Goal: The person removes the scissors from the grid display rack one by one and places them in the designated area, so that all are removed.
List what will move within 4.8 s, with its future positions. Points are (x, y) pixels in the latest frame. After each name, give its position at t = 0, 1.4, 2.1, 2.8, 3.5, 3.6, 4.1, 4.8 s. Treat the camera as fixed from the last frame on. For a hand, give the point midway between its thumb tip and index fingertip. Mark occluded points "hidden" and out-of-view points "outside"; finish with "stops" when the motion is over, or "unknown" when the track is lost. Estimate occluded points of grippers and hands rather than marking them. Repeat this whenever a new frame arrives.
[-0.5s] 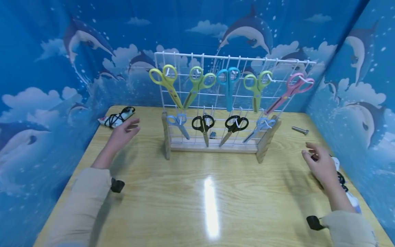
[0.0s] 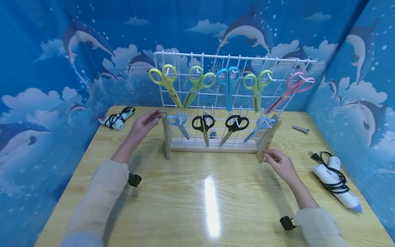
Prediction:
light green scissors: (197, 86) (197, 86) (197, 86) (196, 87) (193, 129) (187, 143) (169, 186) (151, 197)
right hand: (264, 153) (229, 117) (195, 99) (191, 96) (188, 140) (185, 152) (169, 194) (151, 206)

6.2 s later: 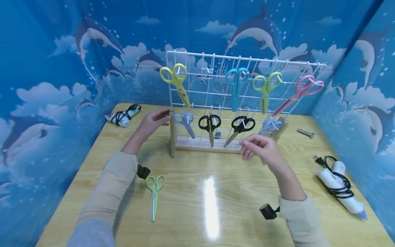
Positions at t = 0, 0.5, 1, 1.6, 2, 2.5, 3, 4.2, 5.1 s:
light green scissors: (266, 91) (266, 91) (265, 92) (268, 93) (271, 108) (220, 156) (194, 184) (173, 191) (171, 190)
right hand: (241, 145) (273, 102) (268, 96) (269, 99) (270, 115) (223, 161) (195, 187) (172, 193) (184, 178)

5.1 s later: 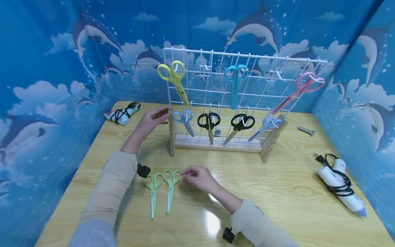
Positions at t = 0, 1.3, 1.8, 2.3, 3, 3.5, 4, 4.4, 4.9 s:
black-handled scissors: (210, 128) (209, 129) (208, 129) (210, 145) (195, 187) (194, 191) stops
right hand: (183, 177) (210, 131) (210, 133) (212, 151) (196, 189) (194, 192) (193, 191) (196, 190) (228, 150)

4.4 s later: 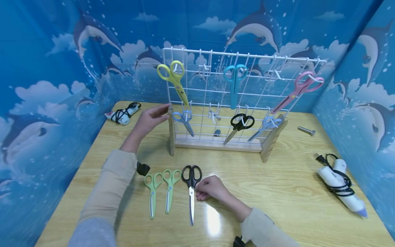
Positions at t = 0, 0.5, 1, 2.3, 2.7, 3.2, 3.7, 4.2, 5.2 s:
black-handled scissors: (236, 128) (236, 128) (236, 129) (242, 148) (227, 173) (214, 187) stops
right hand: (195, 189) (228, 150) (236, 133) (242, 154) (229, 176) (214, 189) (212, 189) (213, 190) (249, 151)

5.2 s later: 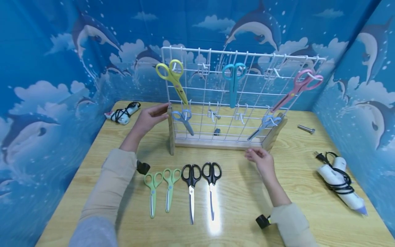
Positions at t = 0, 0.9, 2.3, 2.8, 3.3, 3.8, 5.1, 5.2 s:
light blue scissors: (264, 126) (263, 128) (240, 177) (233, 183) stops
right hand: (248, 150) (261, 134) (240, 181) (234, 187) (234, 189) (236, 181) (188, 125) (187, 126)

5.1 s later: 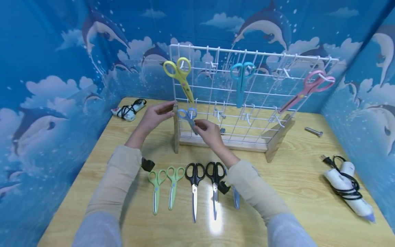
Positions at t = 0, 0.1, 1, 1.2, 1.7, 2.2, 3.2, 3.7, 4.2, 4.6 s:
light blue scissors: (191, 121) (191, 121) (193, 136) (202, 143) (239, 159) (255, 178) (252, 187) stops
right hand: (193, 124) (192, 124) (195, 139) (204, 148) (240, 164) (257, 181) (254, 191) (260, 180) (295, 132) (299, 105)

